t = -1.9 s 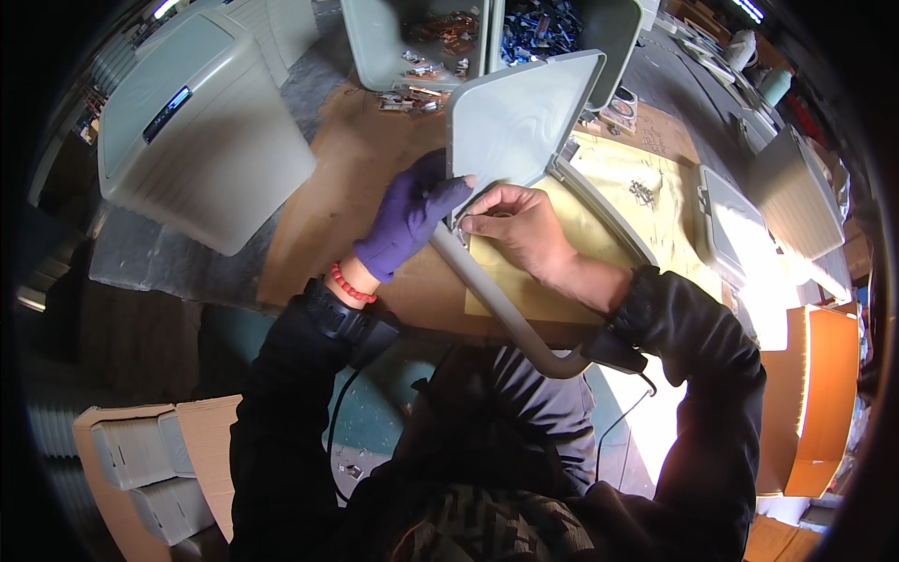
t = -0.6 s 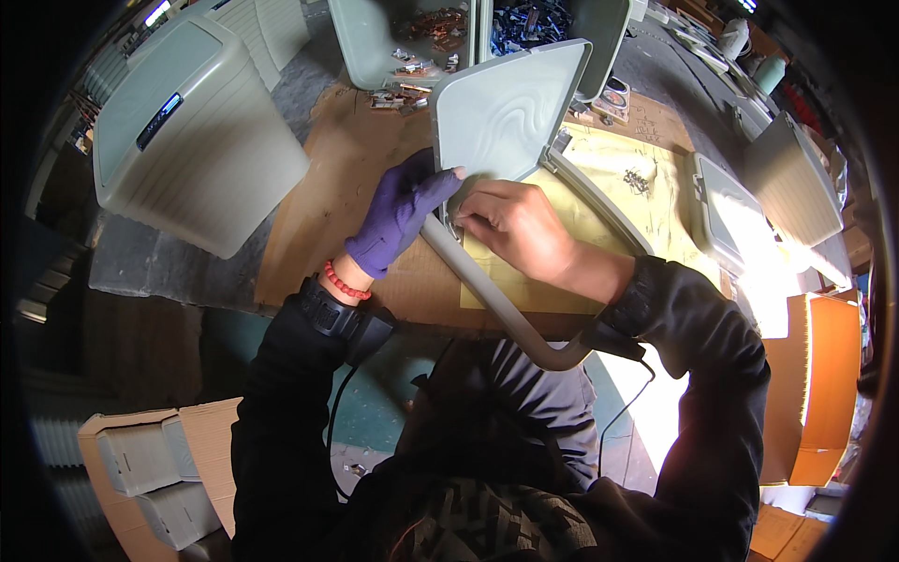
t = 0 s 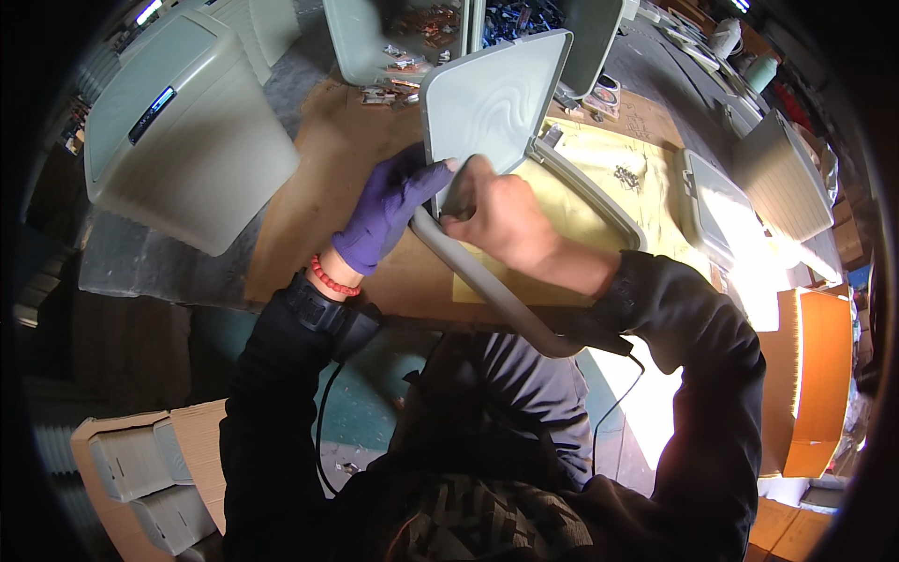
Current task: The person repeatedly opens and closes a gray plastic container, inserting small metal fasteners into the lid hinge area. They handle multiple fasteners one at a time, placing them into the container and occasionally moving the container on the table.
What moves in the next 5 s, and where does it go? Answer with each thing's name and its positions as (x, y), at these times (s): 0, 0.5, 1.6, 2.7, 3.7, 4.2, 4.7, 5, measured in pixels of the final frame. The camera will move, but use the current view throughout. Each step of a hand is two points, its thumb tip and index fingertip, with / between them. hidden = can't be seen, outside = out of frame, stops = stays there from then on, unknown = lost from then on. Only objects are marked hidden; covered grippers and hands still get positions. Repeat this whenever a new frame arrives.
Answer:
gray hinged bin lid with frame: (508, 180) (493, 195) (497, 190) (499, 193) (464, 176) (474, 166) (469, 160) (487, 182)
shiny blue latch button: (551, 136) (551, 136) (551, 136) hidden (556, 141) (542, 284) (525, 288) (520, 288)
small metal spring: hidden (638, 173) (564, 148) (532, 150) hidden hidden hidden hidden
left hand: (449, 165)/(446, 172) (439, 172)/(435, 167) (440, 175)/(433, 177) (449, 175)/(443, 170) (406, 150)/(389, 140) (394, 145)/(363, 101) (519, 298)/(513, 272) (472, 318)/(440, 277)
right hand: (447, 222)/(466, 197) (644, 171)/(646, 164) (571, 160)/(561, 149) (544, 159)/(543, 153) (554, 152)/(539, 134) (564, 289)/(546, 263) (541, 297)/(536, 264) (478, 347)/(502, 252)

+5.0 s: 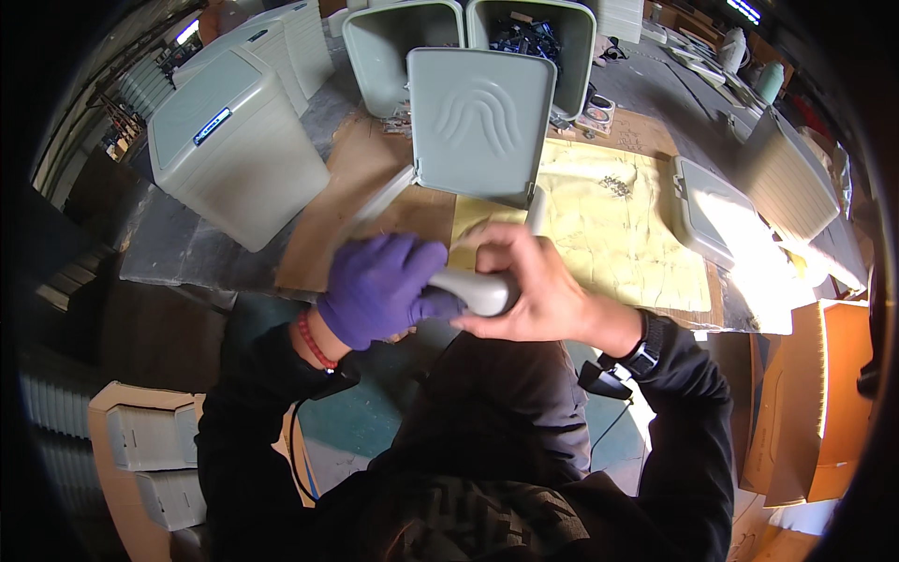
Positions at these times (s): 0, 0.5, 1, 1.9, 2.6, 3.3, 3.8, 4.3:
gray hinged bin lid with frame: (466, 185) (449, 178) (467, 213) (206, 92) stops
gray hinged bin lid with frame: (716, 214) (716, 214) (716, 214) (722, 219) (629, 212) (484, 193) (495, 202) (493, 188)
shiny blue latch button: (506, 282) (499, 283) (492, 283) (216, 117) (204, 117) stops
small metal spring: hidden hidden hidden hidden hidden (605, 187) (567, 158) (437, 220)
left hand: (455, 298)/(428, 262) (493, 293)/(471, 199) (490, 332)/(473, 256) (206, 146)/(184, 113) (423, 176)/(396, 74) (424, 175)/(423, 170) (450, 191)/(443, 180) (438, 189)/(439, 172)
right hand: (455, 319)/(465, 230) (503, 314)/(515, 213) (560, 269)/(579, 199) (756, 290)/(766, 264) (721, 200)/(721, 162) (608, 190)/(606, 181) (574, 173)/(570, 166) (443, 224)/(443, 219)

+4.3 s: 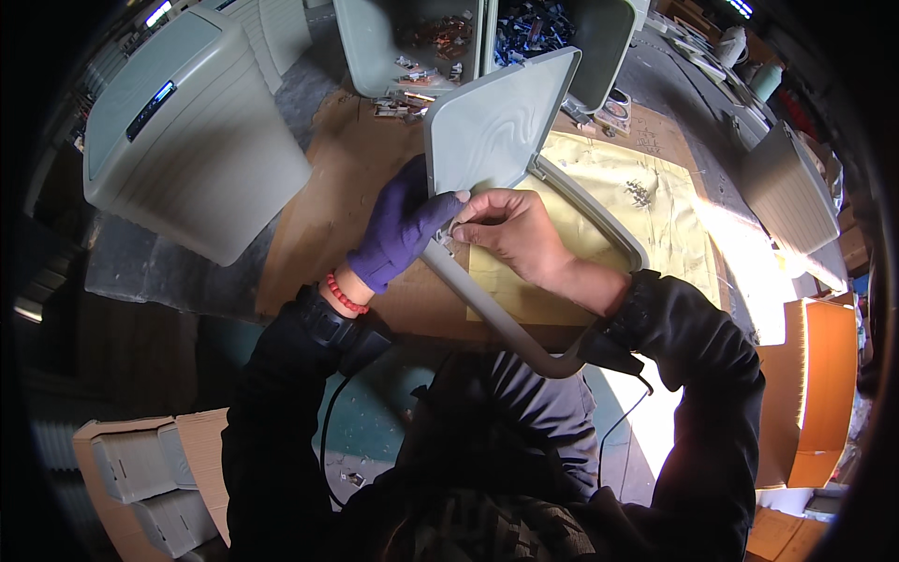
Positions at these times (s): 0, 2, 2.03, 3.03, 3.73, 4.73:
small metal spring: hidden (633, 194) (633, 194) (608, 175) (549, 153) (539, 168)
left hand: (457, 196)/(454, 172) (428, 199)/(438, 185) (427, 199)/(439, 185) (449, 195)/(448, 192) (459, 197)/(454, 184) (461, 197)/(454, 184)
right hand: (456, 234)/(456, 228) (639, 206)/(637, 192) (638, 206)/(636, 192) (619, 179)/(610, 166) (559, 161)/(557, 151) (553, 175)/(549, 167)

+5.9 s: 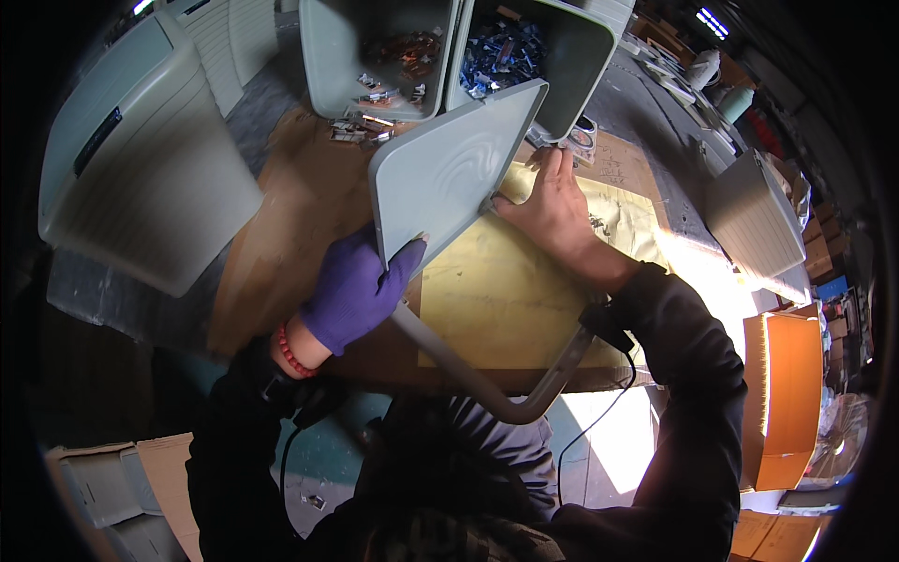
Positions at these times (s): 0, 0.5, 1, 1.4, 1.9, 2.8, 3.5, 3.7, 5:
gray hinged bin lid with frame: (471, 239) (434, 193) (458, 212) (458, 220) (492, 264) (461, 304) (87, 102) (101, 78) (93, 100)
stack of gray bin lids: (157, 171) (157, 171) (157, 171) (157, 171) (157, 171) (157, 171) (157, 171) (157, 171) (124, 164)
shiny blue latch button: (539, 138) (529, 133) (500, 321) (479, 332) (479, 346) (479, 376) (112, 185) (110, 117) (126, 94)
left hand: (420, 245)/(411, 234) (370, 202)/(341, 156) (424, 251)/(405, 183) (484, 360)/(443, 257) (429, 359)/(417, 329) (484, 309)/(442, 210) (130, 243)/(82, 179) (100, 168)/(79, 117) (96, 221)/(105, 207)
right hand: (504, 192)/(534, 155) (526, 142)/(529, 124) (500, 327)/(498, 298) (467, 334)/(468, 302) (467, 399)/(470, 319) (549, 284)/(552, 224) (454, 307)/(450, 202) (322, 248)/(322, 175) (358, 246)/(314, 197)

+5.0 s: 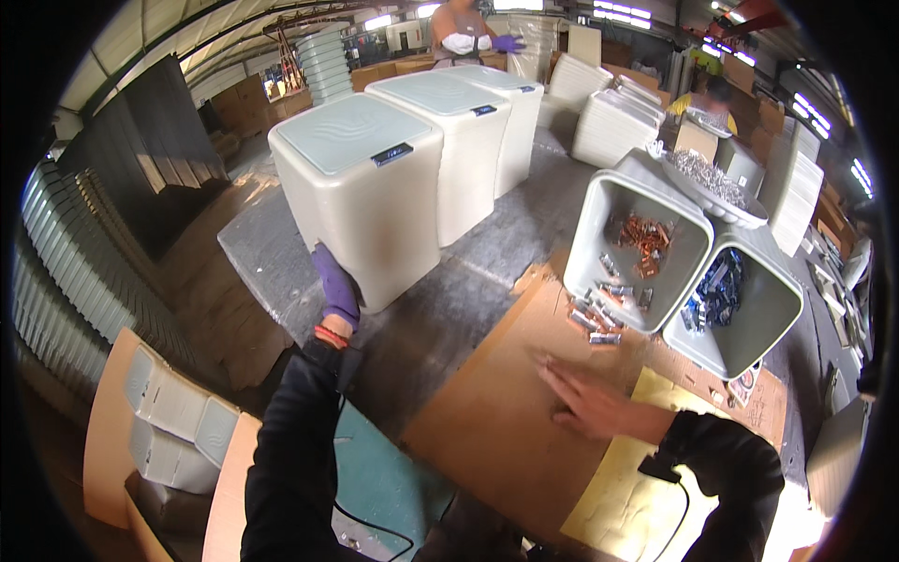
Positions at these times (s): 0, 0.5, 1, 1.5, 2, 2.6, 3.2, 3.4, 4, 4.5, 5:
gray hinged bin lid with frame: (354, 133) (389, 118) (424, 101) (436, 100) stops
stack of gray bin lids: (365, 211) (394, 191) (422, 164) (437, 164) stops
clump of small metal springs: hidden hidden hidden hidden hidden hidden hidden hidden (721, 183) (713, 181) (728, 164)
shiny blue latch button: (392, 153) (431, 135) (464, 115) (481, 112) stops
left hand: (320, 243)/(330, 232) (352, 221)/(346, 223) (400, 199)/(391, 187) (483, 293)/(474, 262) (584, 372)/(583, 336) (523, 282)/(551, 300) (538, 291)/(561, 310) (536, 290)/(562, 309) (539, 292)/(562, 310) stops
right hand: (554, 416)/(541, 365) (550, 424)/(540, 377) (547, 419)/(536, 376) (622, 476)/(633, 436) (699, 485)/(738, 446) (730, 183)/(731, 165) (698, 192)/(705, 165) (708, 194)/(710, 168) (718, 188)/(716, 169) (706, 199)/(707, 176) (721, 172)/(722, 160)

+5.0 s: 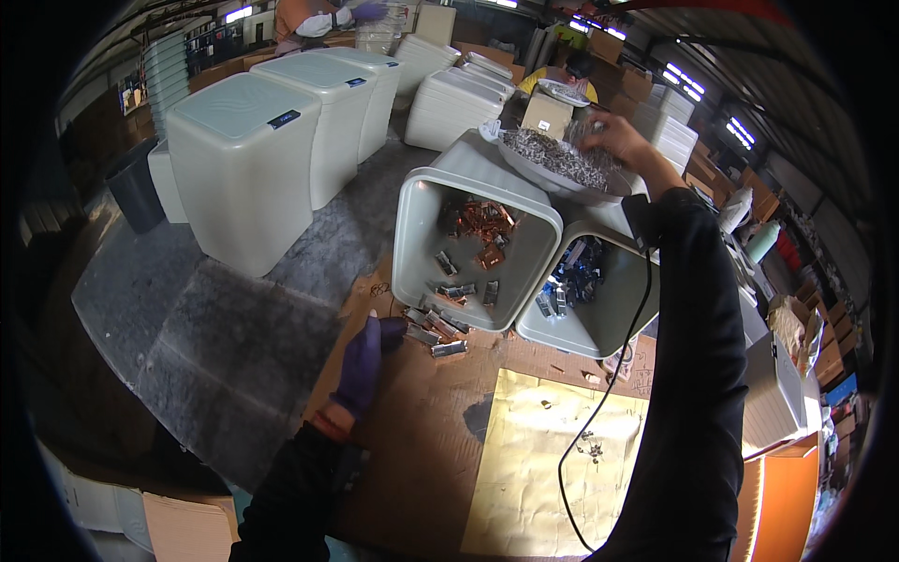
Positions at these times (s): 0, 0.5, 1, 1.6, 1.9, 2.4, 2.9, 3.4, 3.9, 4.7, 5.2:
clump of small metal springs: (584, 138) (588, 135) (585, 136) (633, 133) (693, 269) (596, 446) (574, 448) (584, 449) (584, 449) (584, 449) hidden
left hand: (371, 314)/(401, 324) (373, 315)/(402, 324) (371, 313)/(401, 322) (370, 309)/(401, 321) (368, 303)/(398, 314) (365, 295)/(387, 301) (362, 299)/(385, 303) (485, 478)/(483, 465) (522, 443)/(538, 415) (646, 427)/(673, 394) (729, 356)/(727, 361)
right hand: (575, 146)/(577, 133) (585, 145)/(586, 129) (579, 143)/(580, 129) (621, 130)/(619, 112) (687, 257)/(682, 227) (588, 446)/(586, 420) (586, 448)/(583, 420) (606, 476)/(613, 464) (605, 484)/(619, 465) (720, 485)/(739, 471) (736, 456)/(751, 435)

